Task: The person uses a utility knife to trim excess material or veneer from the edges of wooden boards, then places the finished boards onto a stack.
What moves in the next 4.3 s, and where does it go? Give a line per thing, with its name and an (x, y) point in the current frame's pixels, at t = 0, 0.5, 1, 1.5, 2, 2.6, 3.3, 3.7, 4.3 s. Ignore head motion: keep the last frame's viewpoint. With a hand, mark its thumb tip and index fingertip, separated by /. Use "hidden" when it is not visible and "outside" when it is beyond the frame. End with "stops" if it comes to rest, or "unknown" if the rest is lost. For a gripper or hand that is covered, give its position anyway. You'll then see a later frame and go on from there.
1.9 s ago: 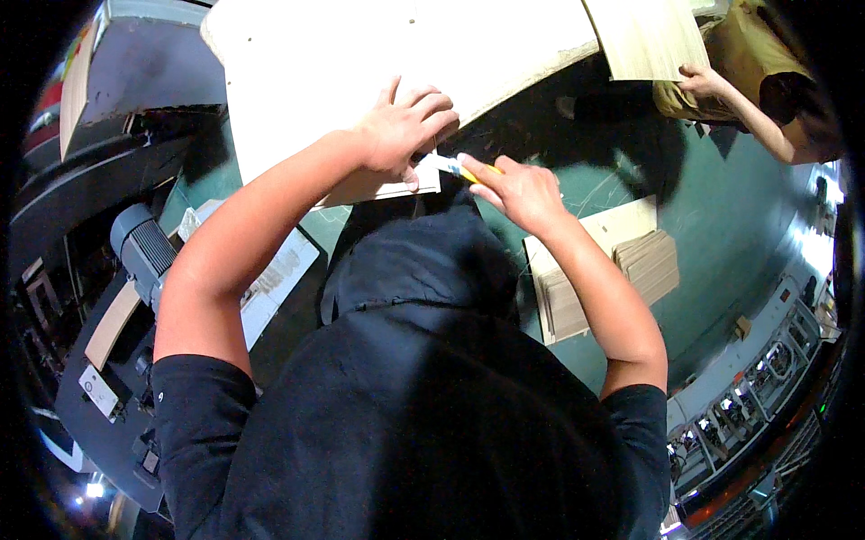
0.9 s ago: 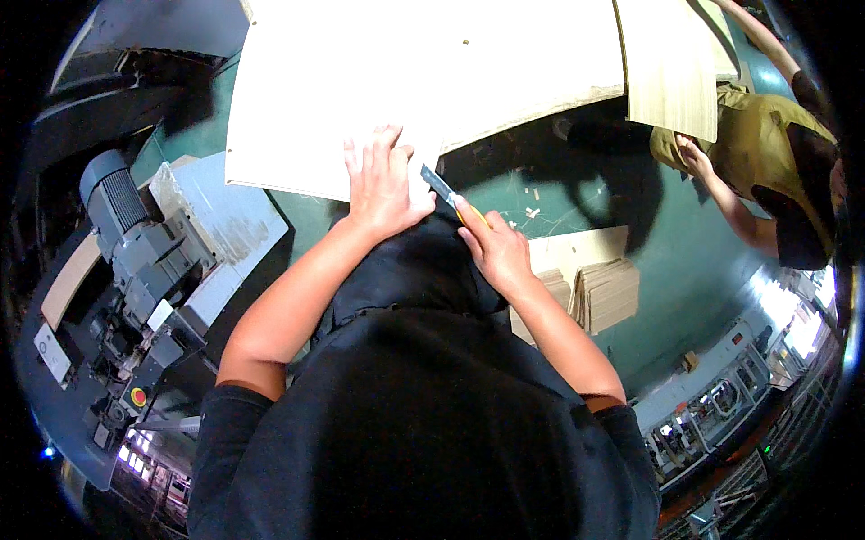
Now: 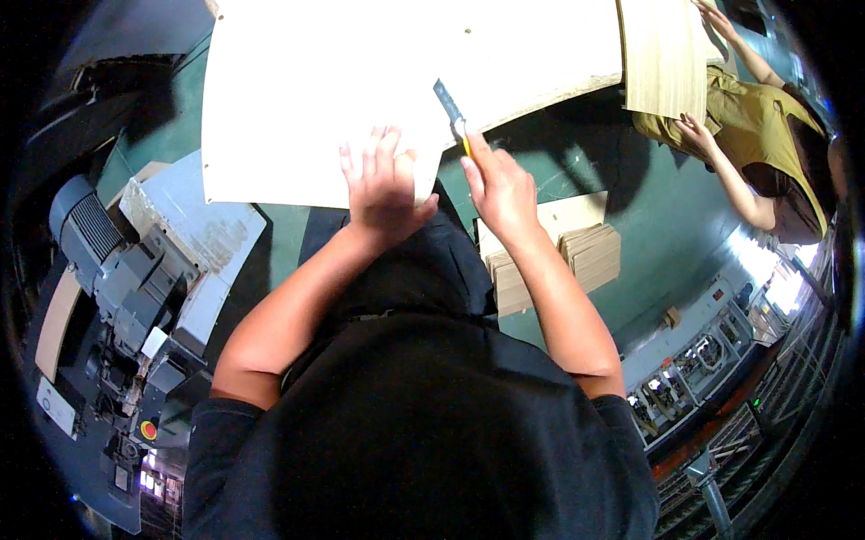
yellow utility knife: (461, 130) (447, 191) (466, 106) (451, 155) (477, 124) (480, 119) (476, 148) (513, 112) (496, 133)
large pale wooden board: (324, 94) (326, 96) (325, 95) (320, 85) (318, 83) (332, 74) (339, 51) (342, 45) (343, 38)
left hand: (429, 198)/(411, 152) (432, 198)/(414, 150) (428, 200)/(412, 151) (389, 213)/(385, 162) (351, 222)/(359, 171) (310, 206)/(330, 164) (423, 132)/(414, 73) (424, 122)/(416, 74) (413, 129)/(448, 108)
right hand: (468, 165)/(470, 130) (450, 223)/(453, 186) (468, 137)/(475, 104) (454, 186)/(459, 150) (471, 151)/(483, 119) (477, 145)/(489, 115) (471, 173)/(486, 139) (507, 142)/(518, 112) (480, 154)/(506, 136)

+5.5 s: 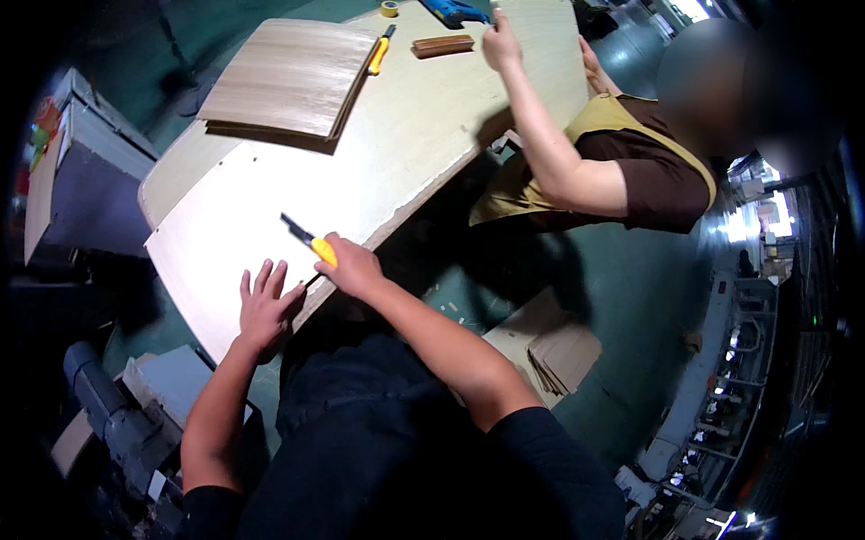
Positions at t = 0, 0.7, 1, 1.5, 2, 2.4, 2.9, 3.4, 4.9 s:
yellow utility knife: (315, 243) (361, 288) (343, 301) (348, 306) (370, 248) (351, 290) (367, 247) (375, 230) (371, 279)
large pale wooden board: (250, 239) (261, 237) (265, 242) (265, 241) (265, 242) (265, 240) (265, 238) (263, 238) (244, 256)
left hand: (290, 307)/(302, 286) (316, 300)/(301, 260) (317, 307)/(298, 266) (321, 310)/(303, 267) (321, 311)/(305, 268) unknown
right hand: (317, 266)/(330, 246) (365, 315)/(365, 280) (344, 328)/(344, 297) (348, 333)/(351, 303) (368, 277)/(372, 245) (351, 320)/(352, 288) (366, 274)/(368, 243) (379, 254)/(378, 225) (371, 311)/(367, 282)

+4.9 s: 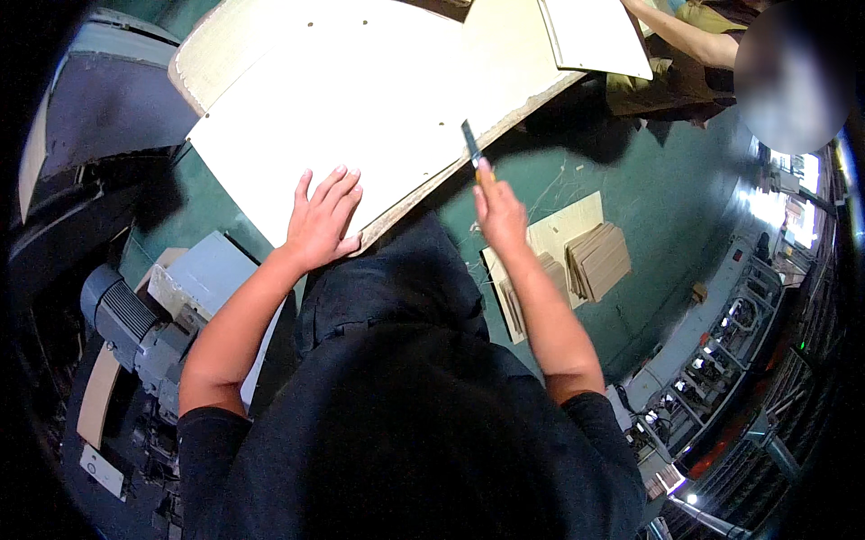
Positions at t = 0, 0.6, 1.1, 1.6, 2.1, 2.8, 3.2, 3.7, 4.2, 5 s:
yellow utility knife: (480, 163) (441, 222) (428, 209) (436, 190) (427, 214) (422, 205) (420, 215) (427, 216) (456, 176) (413, 164)
large pale wooden board: (324, 128) (306, 138) (304, 138) (305, 139) (303, 140) (304, 145) (305, 144) (304, 145) stops
left hand: (352, 239)/(357, 188) (339, 238)/(329, 193) (387, 208)/(358, 157) (388, 207)/(360, 157) (390, 207)/(361, 158) (388, 206)/(360, 157) (389, 206)/(362, 156) (387, 206)/(360, 158) (385, 205)/(358, 159) (343, 230)/(341, 201)
right hand: (473, 196)/(478, 166) (454, 248)/(445, 218) (438, 239)/(424, 210) (446, 222)/(433, 193) (431, 243)/(422, 213) (422, 240)/(419, 206) (420, 251)/(417, 216) (428, 246)/(424, 212) (457, 208)/(452, 177) (409, 195)/(425, 165)

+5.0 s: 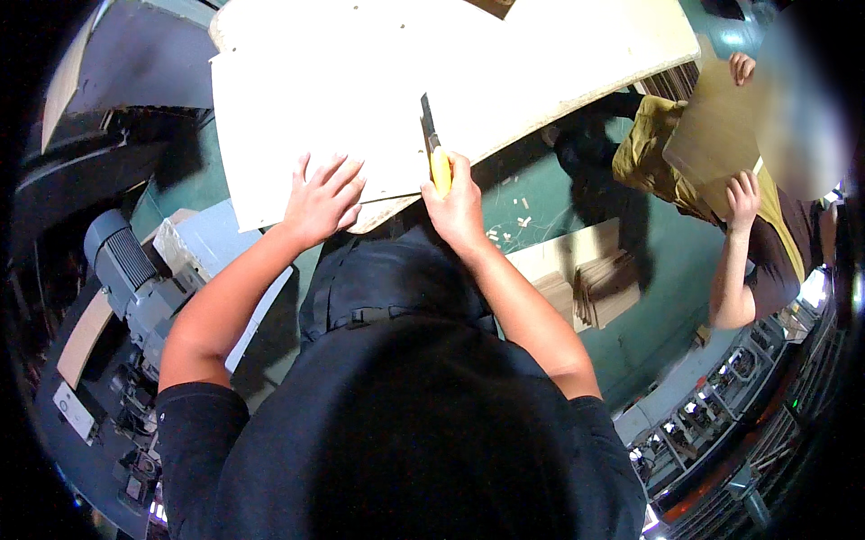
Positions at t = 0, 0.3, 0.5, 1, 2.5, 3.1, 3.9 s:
yellow utility knife: (437, 151) (422, 160) (398, 203) (477, 202) (410, 215) (408, 134) (415, 236)
large pale wooden board: (324, 116) (320, 123) (322, 124) (325, 119) (299, 130) (297, 120) (318, 148)
left hand: (356, 207)/(359, 178) (337, 214)/(345, 191) (339, 213)/(346, 190) (414, 202)/(380, 152) (386, 224)/(352, 173) (388, 221)/(356, 170) (356, 274)/(359, 216)
right hand: (427, 181)/(448, 154) (416, 192)/(432, 161) (408, 224)/(417, 192) (468, 225)/(482, 200) (420, 239)/(409, 211) (414, 163)/(413, 134) (419, 262)/(417, 232)

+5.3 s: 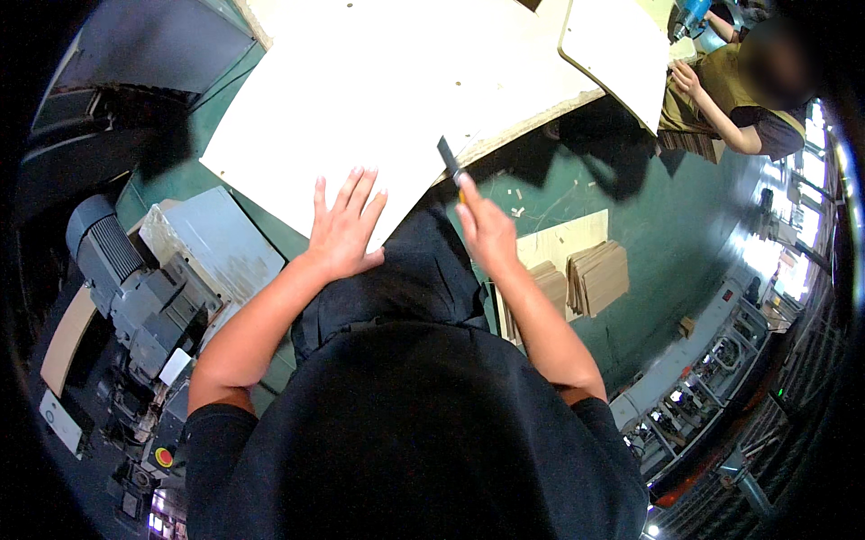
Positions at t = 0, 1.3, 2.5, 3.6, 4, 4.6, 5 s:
yellow utility knife: (458, 178) (451, 202) (443, 196) (460, 153) (418, 196) (436, 238) (428, 234)
large pale wooden board: (339, 121) (338, 125) (345, 99) (343, 93) (323, 107) (314, 113) (314, 116)
left hand: (376, 255)/(382, 193) (377, 255)/(382, 191) (410, 184)/(400, 116) (379, 200)/(385, 142) (321, 219)/(346, 166) (353, 197)/(382, 173) (351, 194)/(361, 183)
right hand: (459, 209)/(463, 177) (449, 228)/(453, 194) (440, 224)/(443, 192) (448, 182)/(481, 145) (412, 229)/(426, 183) (443, 263)/(433, 232) (434, 258)/(423, 230)

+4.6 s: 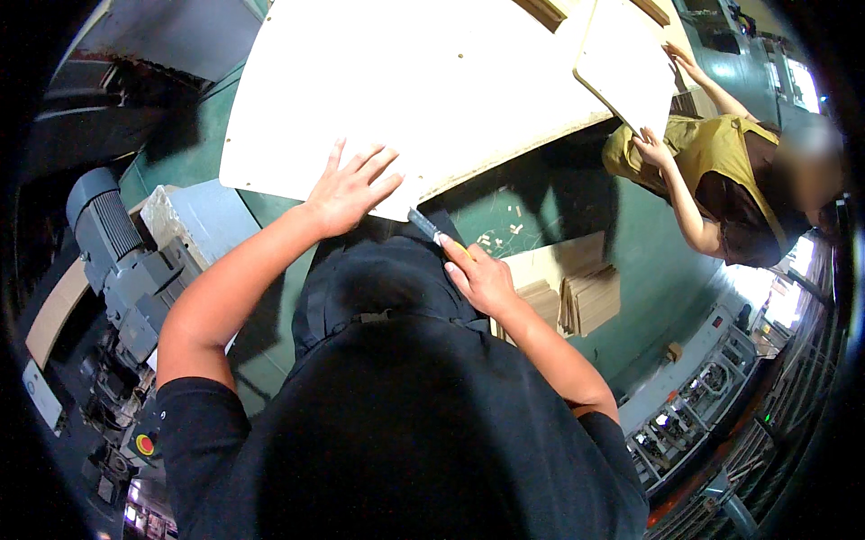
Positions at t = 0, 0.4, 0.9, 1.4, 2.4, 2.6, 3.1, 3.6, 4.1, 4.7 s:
yellow utility knife: (445, 242) (437, 237) (433, 203) (431, 179) (440, 219) (435, 233) (432, 212) (441, 232) (449, 169) (460, 174)
large pale wooden board: (338, 108) (337, 110) (338, 107) (340, 108) (341, 134) (339, 136) (339, 138) (339, 133) (339, 132) (345, 127)
left hand: (366, 194)/(398, 173) (365, 191)/(376, 181) (364, 191)/(375, 180) (357, 204)/(377, 184) (346, 231)/(365, 215) (347, 231)/(367, 214) (349, 231)/(368, 215) (348, 226)/(368, 210) (345, 227)/(367, 211) (345, 226)/(353, 217)
right hand: (449, 267)/(442, 236) (440, 261)/(432, 233) (437, 231)/(434, 202) (435, 211)/(434, 179) (441, 246)/(438, 216) (438, 262)/(433, 233) (434, 239)/(430, 209) (443, 255)/(439, 226) (453, 201)/(452, 172) (459, 204)/(462, 178)

